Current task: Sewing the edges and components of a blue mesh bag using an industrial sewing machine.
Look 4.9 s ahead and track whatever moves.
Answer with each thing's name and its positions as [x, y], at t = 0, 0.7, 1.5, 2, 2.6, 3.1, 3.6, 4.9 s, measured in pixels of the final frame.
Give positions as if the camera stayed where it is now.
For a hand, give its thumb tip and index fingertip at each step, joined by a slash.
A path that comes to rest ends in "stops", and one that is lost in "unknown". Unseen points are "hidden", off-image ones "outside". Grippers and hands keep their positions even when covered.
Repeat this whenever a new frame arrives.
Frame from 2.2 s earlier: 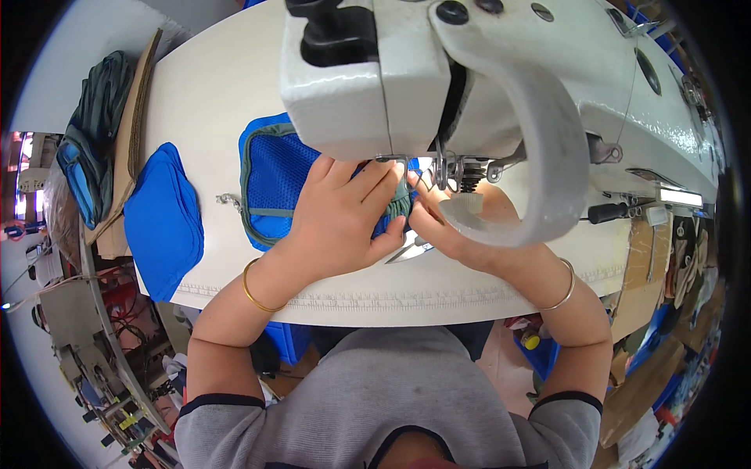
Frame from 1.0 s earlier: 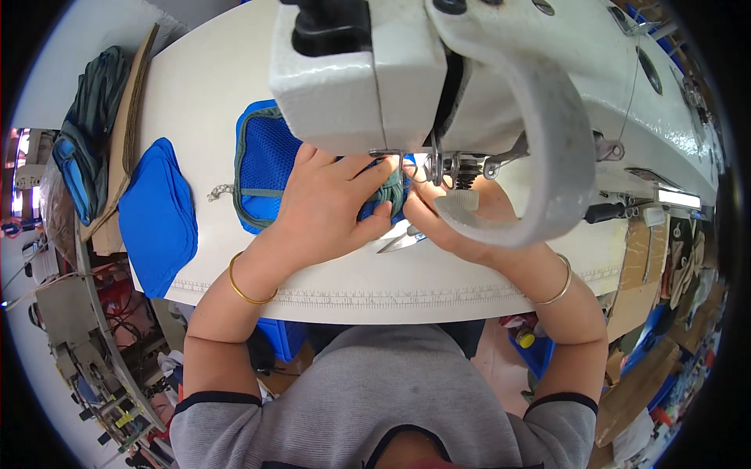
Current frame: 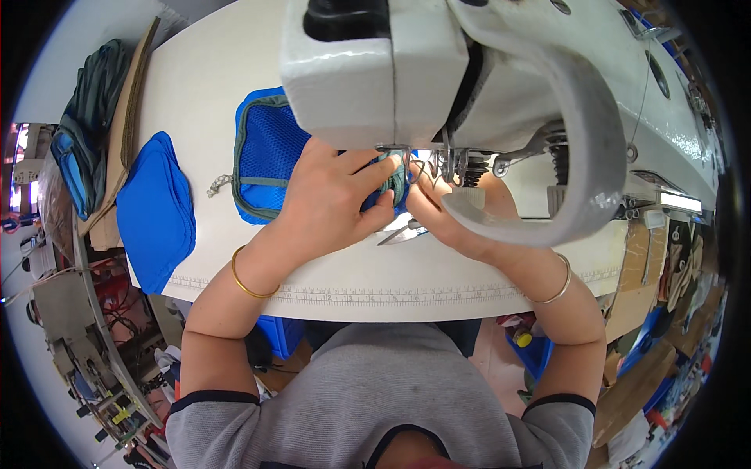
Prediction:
blue mesh pouch with gray trim: [300, 159] [302, 141] [283, 184] [367, 310] [401, 369] [401, 398] [379, 416] [441, 290]
thread snips: [404, 232] [404, 232] [438, 322] [470, 350] [510, 428] outside outside [582, 296]
left hand: [379, 201]/[390, 172] [378, 178]/[383, 150] [347, 191]/[346, 170] [351, 314]/[353, 298] [366, 343]/[387, 344] [362, 405]/[378, 399] [357, 414]/[371, 404] [354, 257]/[366, 264]
right hand: [436, 206]/[431, 203] [439, 200]/[431, 190] [452, 271]/[445, 253] [430, 288]/[421, 279] [482, 340]/[476, 338] [465, 375]/[466, 365] [414, 400]/[413, 397] [517, 264]/[515, 258]

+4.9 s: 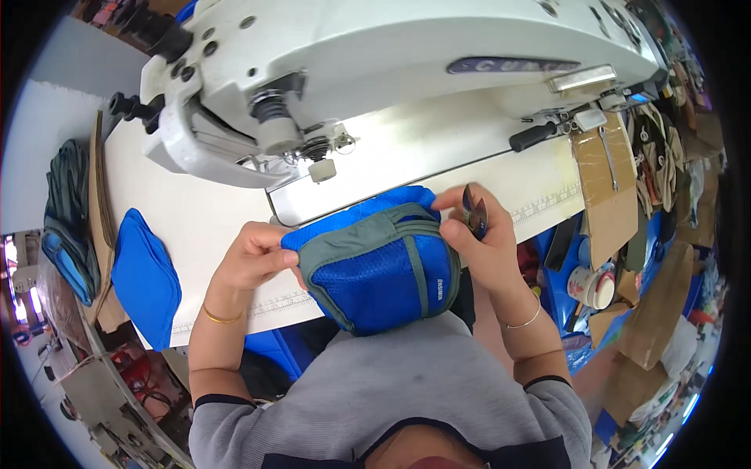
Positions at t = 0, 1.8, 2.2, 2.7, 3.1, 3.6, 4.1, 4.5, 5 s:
blue mesh pouch with gray trim: [375, 263] [341, 329] [326, 318] [227, 243] [154, 59] hidden hidden hidden hidden
blue mesh pouch with gray trim: [70, 264] [70, 264] [70, 264] [70, 264] [70, 264] [70, 264] [70, 264] [70, 264] [73, 248]
blue fabric panel: [146, 279] [146, 279] [146, 279] [146, 279] [146, 279] [145, 276] [167, 249] [219, 225] [219, 225]
left hand: [292, 257]/[308, 260] [247, 295]/[273, 279] [220, 276]/[248, 267] [149, 227]/[167, 205] [160, 104]/[165, 95] [160, 260]/[153, 266] [167, 249]/[169, 250] [94, 245]/[71, 258] [97, 240]/[94, 240]
right hand: [440, 216]/[440, 212] [396, 276]/[335, 278] [383, 288]/[339, 310] [387, 249]/[363, 219] [340, 153]/[336, 144] [339, 134]/[331, 131] [310, 291]/[276, 245] [313, 286]/[287, 242] [317, 278]/[289, 230]

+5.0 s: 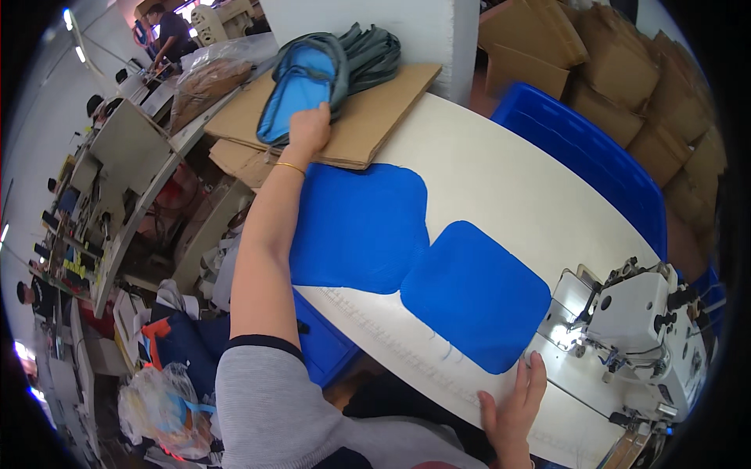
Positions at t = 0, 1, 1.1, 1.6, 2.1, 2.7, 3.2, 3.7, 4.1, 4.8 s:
blue mesh pouch with gray trim: [303, 91] [395, 111] [426, 166] [458, 367] [505, 452] outside outside outside [506, 438] [530, 303]
blue fabric panel: [475, 295] [496, 362] [510, 362] [528, 365] [534, 393] stops
left hand: [322, 121]/[321, 117] [313, 77]/[326, 69] [352, 108]/[371, 107] [442, 301]/[447, 306] [479, 412]/[477, 397] [480, 463]/[502, 443] [478, 461]/[491, 451] [476, 465]/[486, 454] [543, 390]/[549, 385] [486, 341]/[510, 346]
right hand: [484, 395]/[523, 361] [476, 420]/[506, 396] [480, 421]/[513, 398] [493, 424]/[519, 400] [521, 443]/[522, 435] outside/[529, 449] outside/[511, 462] outside/[505, 463] [499, 426]/[508, 417] [538, 320]/[520, 323]

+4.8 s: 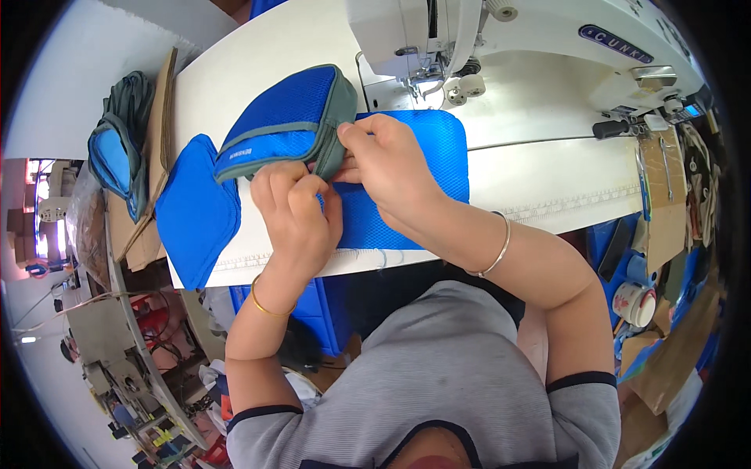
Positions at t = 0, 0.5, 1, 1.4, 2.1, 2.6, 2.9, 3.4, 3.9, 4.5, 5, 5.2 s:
blue mesh pouch with gray trim: [287, 127] [285, 129] [298, 141] [318, 162] [311, 158] [317, 140] [329, 143] [337, 149] stops
blue fabric panel: [373, 193] [373, 193] [373, 193] [373, 193] [393, 156] [399, 149] [415, 144] [427, 143] [428, 144] [436, 142] [432, 137] [430, 136]
left hand: [323, 187]/[321, 174] [314, 160]/[321, 140] [341, 172]/[345, 154] [373, 201]/[378, 187] [383, 194]/[384, 175] [385, 169]/[387, 150] [398, 176]/[401, 155] [413, 160]/[414, 148] [413, 165]/[414, 152] [416, 173]/[416, 165] stops
right hand: [343, 123]/[333, 143] [339, 121]/[346, 125] [358, 123]/[355, 136] [369, 111]/[365, 134] [416, 184]/[410, 146] [435, 208]/[429, 176] [442, 194]/[440, 168] [446, 194]/[442, 169] [445, 199]/[440, 168] [458, 149]/[448, 123] [456, 124]/[458, 120] [453, 148]/[451, 135]

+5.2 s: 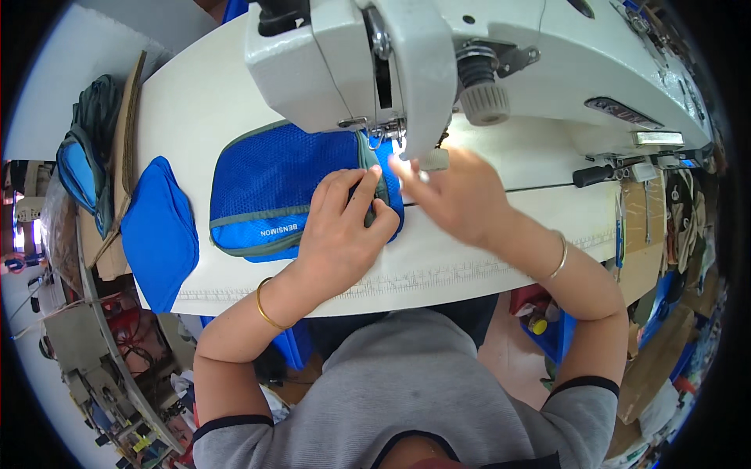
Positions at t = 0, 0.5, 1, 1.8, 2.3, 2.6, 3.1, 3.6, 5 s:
blue mesh pouch with gray trim: [293, 190] [289, 173] [286, 161] [283, 171] stops
blue fabric panel: [391, 182] [386, 167] [389, 165] [385, 196] [389, 200] [391, 200] [269, 219] [386, 197] [391, 172]
left hand: [375, 215]/[374, 213] [373, 203]/[371, 196] [370, 198]/[371, 183] [366, 191]/[370, 175] [366, 197]/[373, 180] [371, 196]/[376, 184] [373, 197]/[385, 184] [368, 194]/[373, 184] [369, 206]/[374, 186]
right hand: [417, 192]/[415, 178] [399, 210]/[413, 190] [403, 216]/[408, 191] [407, 219]/[410, 191] [407, 220]/[410, 191] [406, 217]/[409, 194] [408, 220]/[410, 192] stops

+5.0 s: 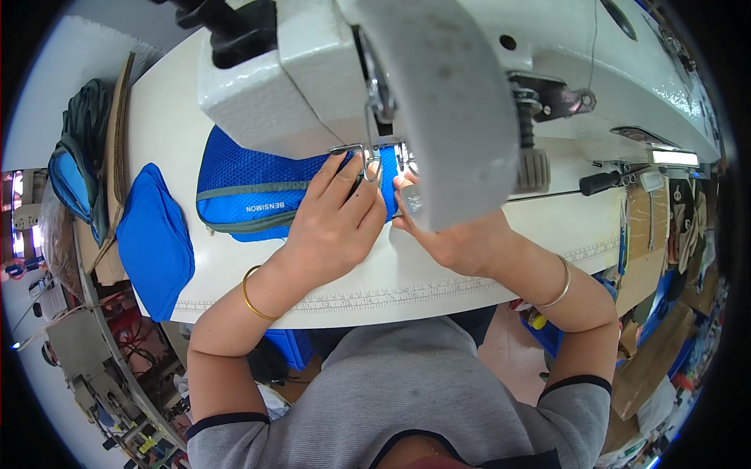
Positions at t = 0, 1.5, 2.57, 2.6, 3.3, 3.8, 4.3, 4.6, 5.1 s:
blue mesh pouch with gray trim: [276, 182] [275, 184] [275, 186] [275, 186] [277, 181] [274, 183] [275, 183] [275, 182] [301, 172]
left hand: [366, 215]/[371, 194] [372, 216]/[372, 197] [366, 218]/[370, 197] [367, 219]/[371, 197] [373, 221]/[373, 202] [374, 209]/[373, 194] [369, 213]/[371, 194] [369, 215]/[373, 194] [360, 195]/[366, 181]
right hand: [405, 225]/[412, 199] [405, 239]/[420, 229] [402, 234]/[409, 215] [402, 234]/[410, 215] [403, 237]/[406, 216] [412, 220]/[422, 202] [409, 222]/[422, 208] [406, 221]/[423, 209] [406, 224]/[404, 187]

